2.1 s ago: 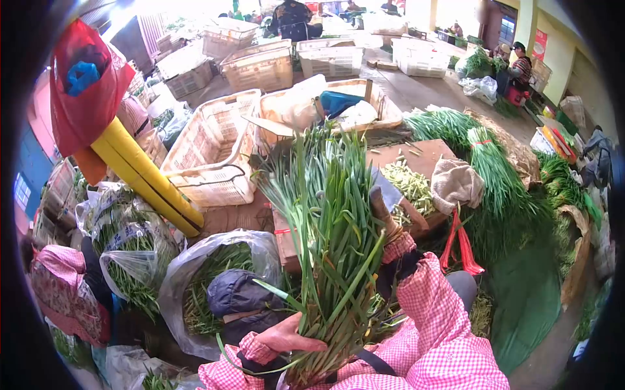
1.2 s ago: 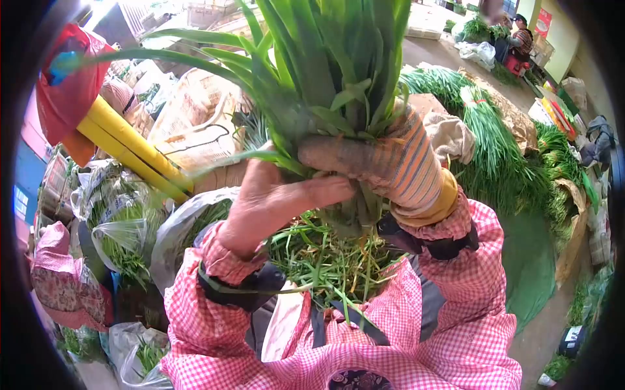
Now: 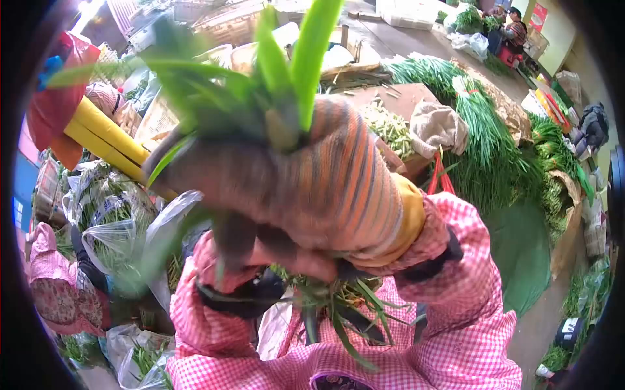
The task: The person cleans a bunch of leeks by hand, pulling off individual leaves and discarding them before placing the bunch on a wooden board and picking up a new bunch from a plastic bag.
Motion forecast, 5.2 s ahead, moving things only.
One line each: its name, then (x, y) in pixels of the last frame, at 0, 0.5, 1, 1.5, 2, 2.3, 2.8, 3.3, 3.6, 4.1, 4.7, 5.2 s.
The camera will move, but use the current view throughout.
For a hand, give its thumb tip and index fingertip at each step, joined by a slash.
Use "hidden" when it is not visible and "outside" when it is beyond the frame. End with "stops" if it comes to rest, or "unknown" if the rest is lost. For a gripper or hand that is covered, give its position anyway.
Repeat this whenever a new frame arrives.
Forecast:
bunch of green leeks: (269, 132) (211, 179) (202, 236) (195, 251) (174, 257) (157, 242) (168, 238) (186, 258) (181, 263) (161, 291) (156, 313) (168, 321)
left hand: (333, 207)/(325, 141) (216, 171)/(223, 158) (93, 163)/(109, 184) (57, 199)/(67, 219) (27, 201)/(34, 227) (29, 210)/(37, 228) (59, 195)/(69, 209) (71, 239)/(78, 250) (75, 252)/(80, 263) (37, 236)/(43, 258) unknown
right hand: (203, 202)/(195, 145) (240, 281)/(232, 114) (307, 269)/(297, 237) (341, 265)/(343, 264) (354, 270)/(355, 266) (365, 258)/(367, 255) (250, 302)/(222, 244) (317, 294)/(306, 288) (332, 293)/(328, 276) (280, 292)/(272, 262) (353, 264)/(358, 249) (262, 313)/(255, 318)

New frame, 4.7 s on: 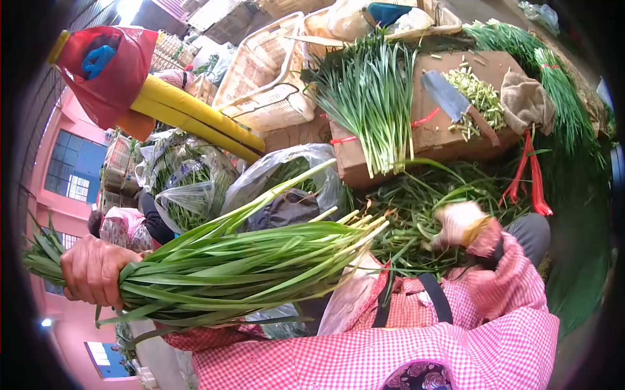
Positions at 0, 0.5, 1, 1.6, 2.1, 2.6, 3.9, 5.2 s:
bunch of green leeks: (220, 273) (233, 282) (287, 228) (288, 228) (283, 227) (279, 225) (301, 226) (317, 245)
left hand: (70, 296)/(80, 292) (88, 182)/(93, 208) (152, 217)/(162, 234) (188, 244)/(198, 243) (189, 247)/(196, 246) (191, 246)/(198, 244) (211, 249)/(215, 252) (218, 252)/(223, 253)
right hand: (440, 239)/(446, 224) (337, 282)/(328, 286) (405, 203)/(367, 222) (434, 240)/(436, 226) (317, 220)/(315, 215) (294, 233)/(301, 223) (431, 180)/(432, 178) (452, 212)/(452, 213)

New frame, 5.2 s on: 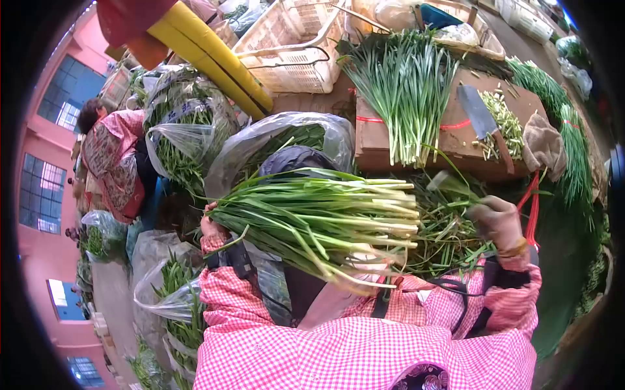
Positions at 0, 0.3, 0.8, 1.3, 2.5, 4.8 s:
bunch of green leeks: (312, 219) (309, 213) (303, 216) (301, 214) (298, 188) (303, 208)
left hand: (204, 204)/(210, 207) (199, 202)/(206, 204) (195, 202)/(202, 207) (197, 202)/(202, 208) (211, 221)/(218, 212) (207, 210)/(208, 216)
right hand: (472, 220)/(471, 221) (439, 236)/(449, 220) (363, 265)/(374, 260) (375, 205)/(370, 194) (418, 178)/(413, 167) (359, 210)/(375, 204)

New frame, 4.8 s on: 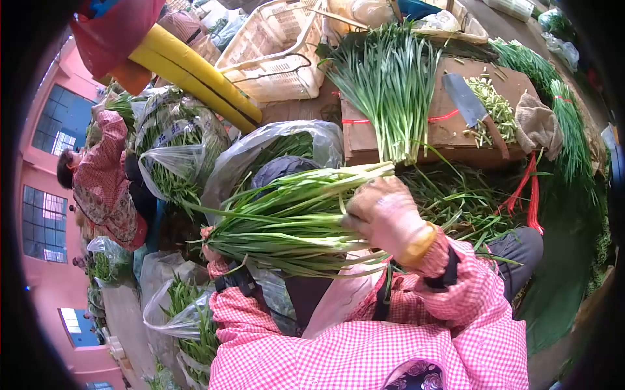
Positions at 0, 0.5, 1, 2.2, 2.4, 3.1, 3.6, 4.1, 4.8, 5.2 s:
bunch of green leeks: (298, 219) (307, 223) (288, 231) (286, 247) (280, 243) (285, 239) (295, 240) (295, 242) (289, 245) (298, 244)
left hand: (207, 229)/(208, 235) (202, 226)/(208, 234) (184, 222)/(192, 232) (174, 226)/(183, 240) (172, 226)/(181, 240) (173, 224)/(181, 239) (173, 224)/(180, 239) (179, 224)/(186, 238) (177, 221)/(184, 234) (177, 221)/(184, 230)
right hand: (348, 219)/(364, 210) (446, 222)/(449, 220) (334, 218)/(332, 207) (349, 243)/(358, 238) (338, 231)/(345, 215) (334, 228)/(333, 221) (446, 200)/(448, 186) (397, 175)/(391, 173) (341, 197)/(337, 192) (420, 221)/(420, 215)

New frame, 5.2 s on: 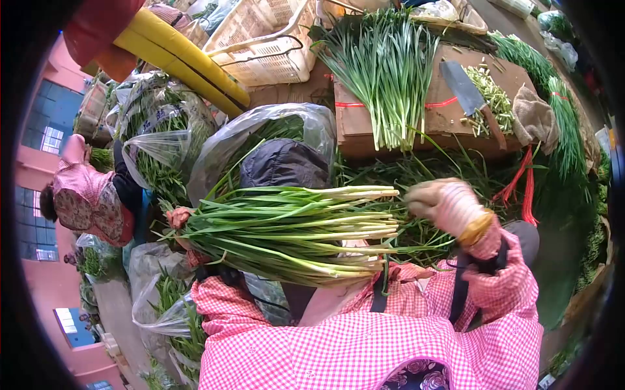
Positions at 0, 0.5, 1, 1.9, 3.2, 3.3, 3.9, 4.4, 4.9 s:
bunch of green leeks: (288, 232) (276, 231) (262, 237) (246, 231) (252, 239) (264, 234) (264, 224) (273, 203) (280, 197)
left hand: (162, 211)/(169, 221) (149, 209)/(157, 219) (141, 207)/(150, 216) (143, 205)/(144, 192) (148, 218)/(147, 214) (148, 212)/(149, 210) (162, 229)/(168, 227) (180, 237)/(186, 232) (189, 236)/(195, 231)
right hand: (419, 209)/(418, 203) (350, 221)/(348, 215) (401, 189)/(398, 179) (383, 200)/(373, 171) (393, 193)/(404, 192) (419, 173)/(431, 166) (356, 199)/(341, 191) (377, 208)/(361, 184) (416, 188)/(413, 173)

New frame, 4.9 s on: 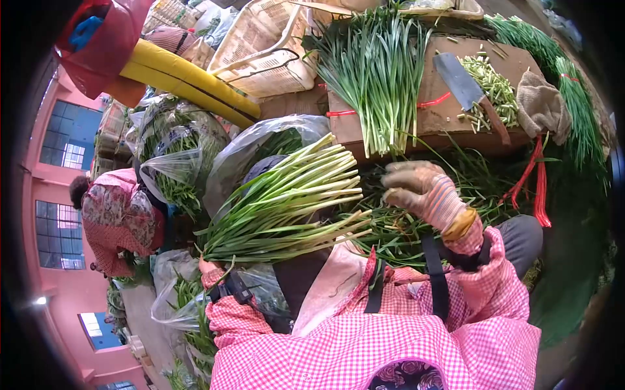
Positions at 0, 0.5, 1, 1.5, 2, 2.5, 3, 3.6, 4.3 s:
bunch of green leeks: (285, 207) (288, 210) (289, 208) (292, 211) (299, 215) (299, 215) (307, 206) (290, 223) (294, 221)
left hand: (202, 245)/(207, 240) (205, 248)/(211, 244) (206, 251)/(213, 246) (207, 249)/(215, 243) (214, 248)/(222, 243) (230, 251)/(238, 247) (237, 245)/(245, 242) (209, 240)/(217, 236) (206, 235)/(209, 233)
right hand: (390, 199)/(390, 182) (394, 163)/(394, 168) (308, 258)/(325, 250) (318, 260)/(332, 248) (404, 262)/(406, 256) (316, 243)/(306, 232) (392, 277)/(389, 270) (364, 273)/(354, 259) (311, 257)/(314, 248)

